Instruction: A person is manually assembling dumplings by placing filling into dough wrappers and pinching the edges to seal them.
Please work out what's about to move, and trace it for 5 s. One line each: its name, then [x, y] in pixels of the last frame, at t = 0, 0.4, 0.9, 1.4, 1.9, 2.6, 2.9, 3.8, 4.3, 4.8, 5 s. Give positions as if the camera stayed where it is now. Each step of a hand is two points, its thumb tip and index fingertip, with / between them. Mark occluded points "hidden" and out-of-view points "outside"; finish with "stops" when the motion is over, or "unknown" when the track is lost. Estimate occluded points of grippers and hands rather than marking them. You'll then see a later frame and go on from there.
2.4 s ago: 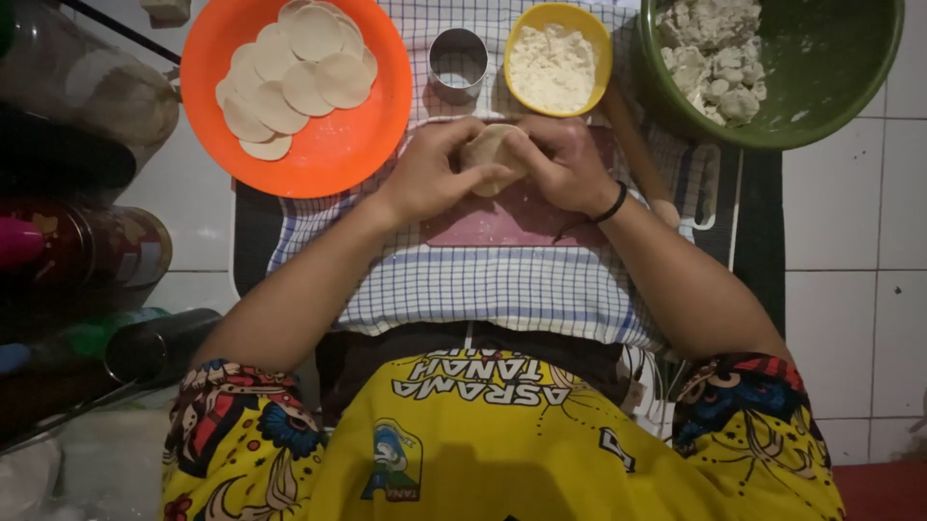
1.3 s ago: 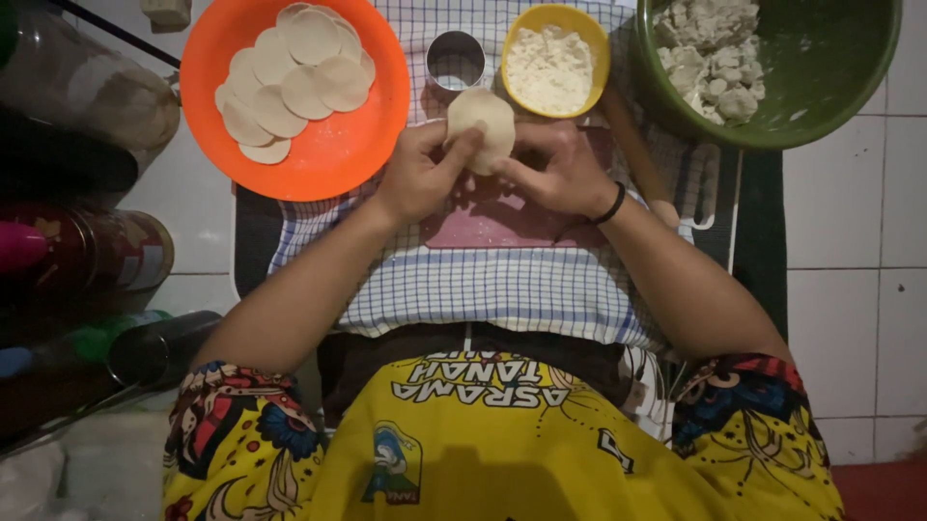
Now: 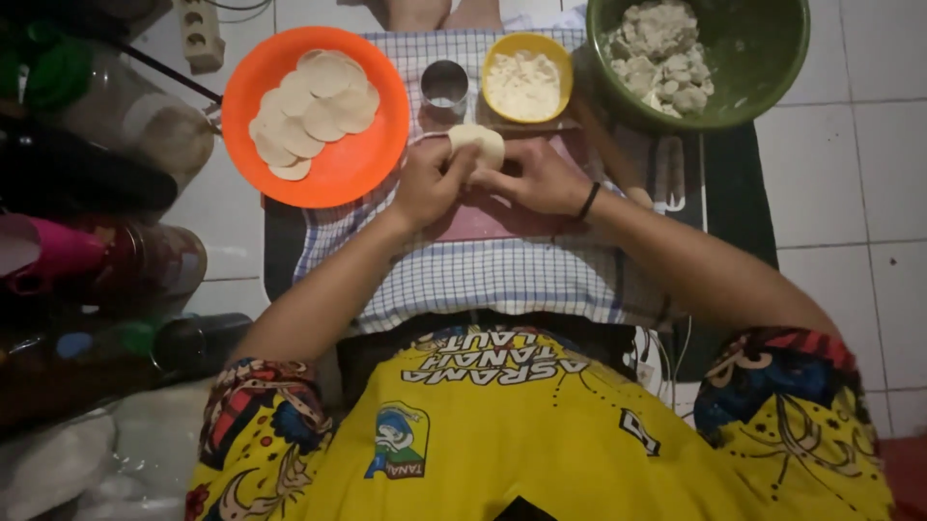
round dough wrapper: [477, 146] [487, 144] [490, 147] [481, 146] [481, 150] [481, 152] [479, 148] [481, 166] stops
left hand: [478, 148]/[465, 179] [493, 148]/[473, 172] [487, 159]/[464, 177] [476, 145]/[476, 170] [475, 149]/[475, 171] [472, 141]/[467, 176] [469, 139]/[472, 164] [473, 140]/[482, 161] [466, 138]/[484, 139] [469, 142]/[484, 147] [468, 144]/[481, 147]
right hand: [474, 181]/[489, 186] [480, 175]/[492, 183] [485, 173]/[496, 177] [482, 173]/[488, 171] [480, 174]/[491, 180] [483, 173]/[493, 180] [483, 176]/[492, 183] [486, 157]/[495, 172] [489, 158]/[494, 175] [485, 171]/[506, 191] [486, 171]/[507, 193]

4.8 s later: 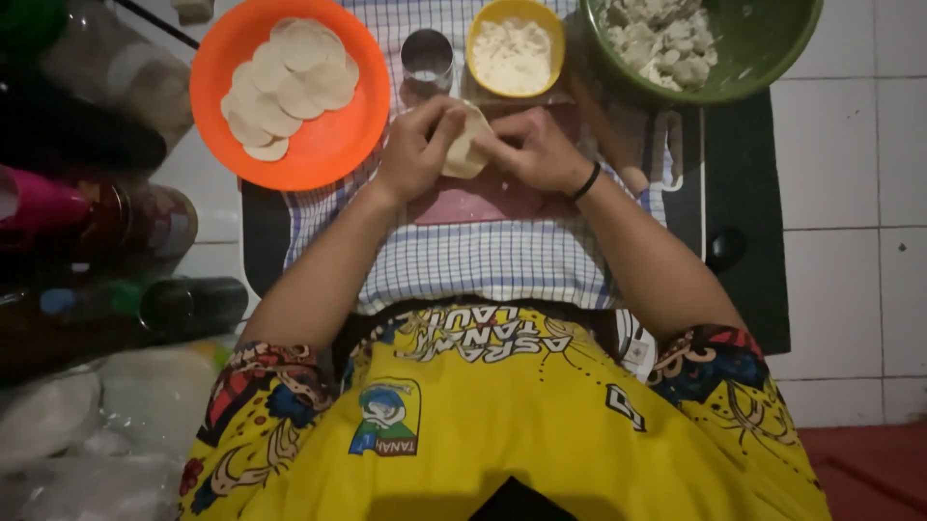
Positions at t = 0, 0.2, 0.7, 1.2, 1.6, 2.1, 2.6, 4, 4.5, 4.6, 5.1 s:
round dough wrapper: [466, 140] [465, 139] [462, 146] [465, 146] [472, 130] [473, 139] [475, 133] [478, 120] [481, 117] [482, 121] [486, 110]
left hand: [458, 112]/[474, 118] [457, 114]/[471, 118] [463, 117]/[478, 120] [467, 123]/[479, 122] [465, 118]/[470, 120] [460, 120]/[465, 121] [460, 119]/[464, 115] [444, 106]/[461, 104] [456, 112]/[447, 69] [458, 119]/[450, 75] [460, 117]/[454, 75]
right hand: [474, 144]/[496, 166] [476, 144]/[498, 167] [474, 140]/[485, 160] [471, 150]/[480, 157] [485, 126]/[479, 128] [481, 128]/[486, 145] [479, 144]/[478, 123] [475, 142]/[474, 117] [480, 131]/[478, 111] [476, 133]/[473, 108] [482, 121]/[483, 111]

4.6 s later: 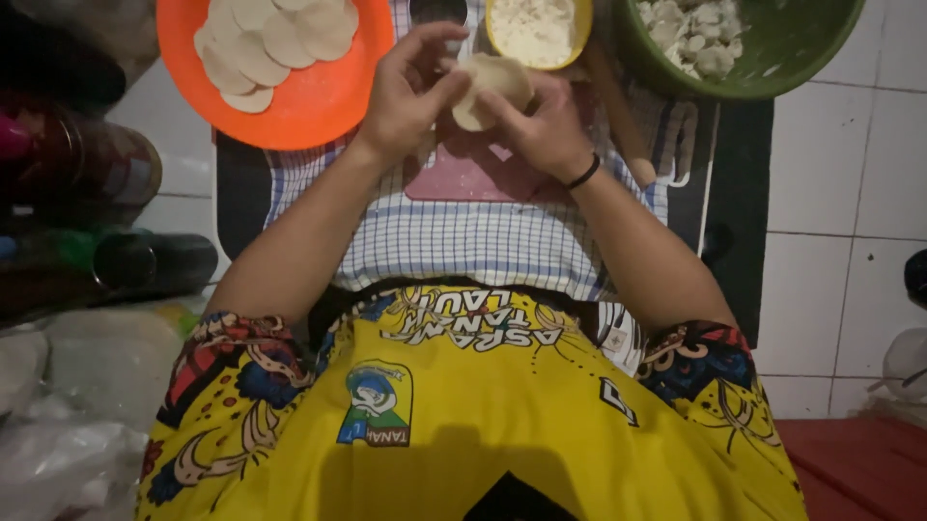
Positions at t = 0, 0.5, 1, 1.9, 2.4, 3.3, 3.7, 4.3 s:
round dough wrapper: [491, 90] [497, 77] [468, 102] [478, 88] [481, 84] [467, 90] [471, 101] [473, 113]
left hand: [465, 84]/[464, 33] [469, 82]/[467, 34] [468, 75]/[465, 37] [452, 57]/[477, 62] [463, 76]/[470, 43] [466, 81]/[461, 30] [472, 74]/[470, 66] [474, 83]/[478, 93]
right hand: [484, 102]/[483, 74] [492, 90]/[493, 78] [481, 106]/[476, 89] [506, 102]/[493, 72] [499, 91]/[495, 60] [485, 100]/[479, 94] [480, 110]/[470, 107] [478, 112]/[473, 114]

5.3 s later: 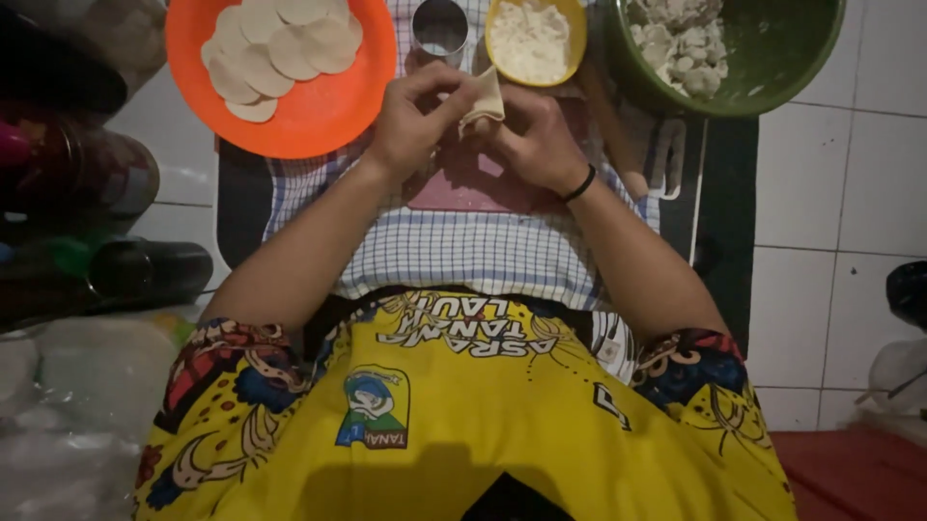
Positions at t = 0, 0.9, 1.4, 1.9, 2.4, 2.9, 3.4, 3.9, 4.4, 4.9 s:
round dough wrapper: [484, 100] [484, 122] [478, 123] [486, 117] [486, 102] [489, 99] [478, 106] [483, 111] [481, 118] [475, 116]
left hand: [472, 96]/[476, 95] [480, 109]/[485, 117] [479, 104]/[480, 111] [471, 105]/[475, 111] [471, 97]/[481, 97] [477, 101]/[479, 112] [451, 92]/[467, 116] [473, 109]/[469, 119] [483, 114]/[474, 121] [482, 115]/[476, 113]
right hand: [477, 125]/[473, 114] [490, 104]/[495, 149] [488, 107]/[497, 154] [476, 124]/[491, 155] [481, 112]/[500, 144] [475, 117]/[485, 140] [480, 112]/[491, 152] [475, 125]/[477, 147] [469, 133]/[477, 154] [470, 140]/[483, 154]

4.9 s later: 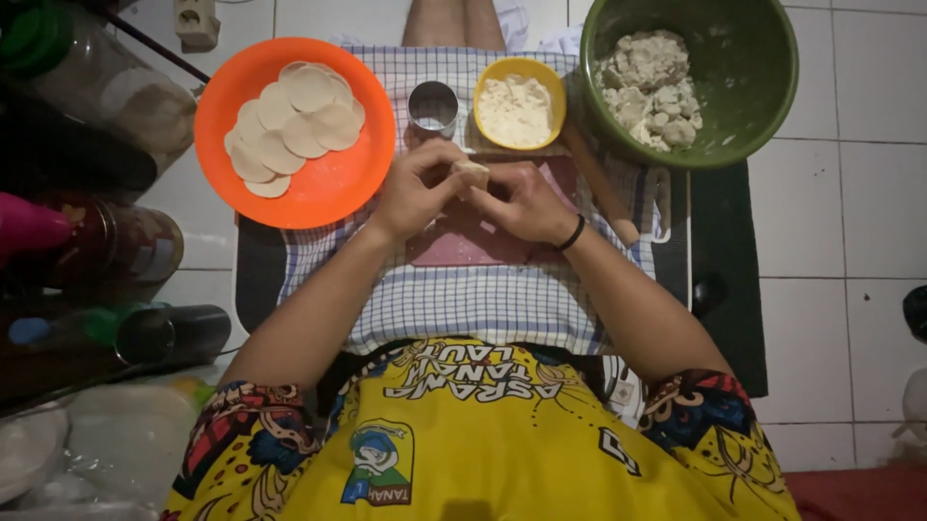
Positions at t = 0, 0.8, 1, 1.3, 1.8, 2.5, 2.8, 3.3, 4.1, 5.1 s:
left hand: [475, 173]/[470, 172] [474, 170]/[479, 147] [479, 169]/[481, 164] [476, 170]/[478, 175] [484, 175]/[478, 175] [479, 164]/[479, 172] [481, 165]/[483, 165] [478, 162]/[485, 151] [482, 178]/[481, 168] [486, 196]/[482, 162]
right hand: [466, 196]/[479, 208] [467, 188]/[480, 203] [470, 195]/[484, 202] [466, 199]/[486, 208] [466, 201]/[482, 206] [478, 182]/[483, 203] [488, 172]/[479, 186] [486, 175]/[486, 186] [481, 173]/[506, 204] [481, 177]/[499, 208]

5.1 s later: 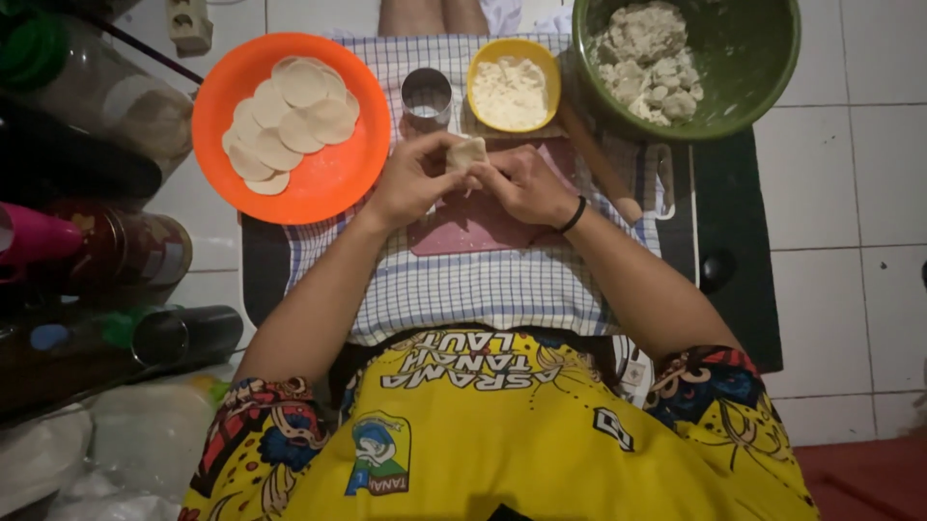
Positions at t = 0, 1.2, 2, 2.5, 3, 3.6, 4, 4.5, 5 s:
left hand: [479, 186]/[474, 151] [470, 152]/[469, 154] [474, 154]/[470, 161] [470, 154]/[470, 161] [464, 148]/[466, 148] [465, 151]/[463, 142] [475, 156]/[470, 152] [457, 143]/[461, 139] [466, 142]/[468, 137]
right hand: [472, 166]/[492, 197] [467, 173]/[490, 188] [463, 174]/[480, 193] [464, 173]/[477, 189] [466, 171]/[474, 186] [471, 161]/[492, 191] [465, 168]/[486, 195] [476, 157]/[486, 198] [484, 148]/[484, 190]

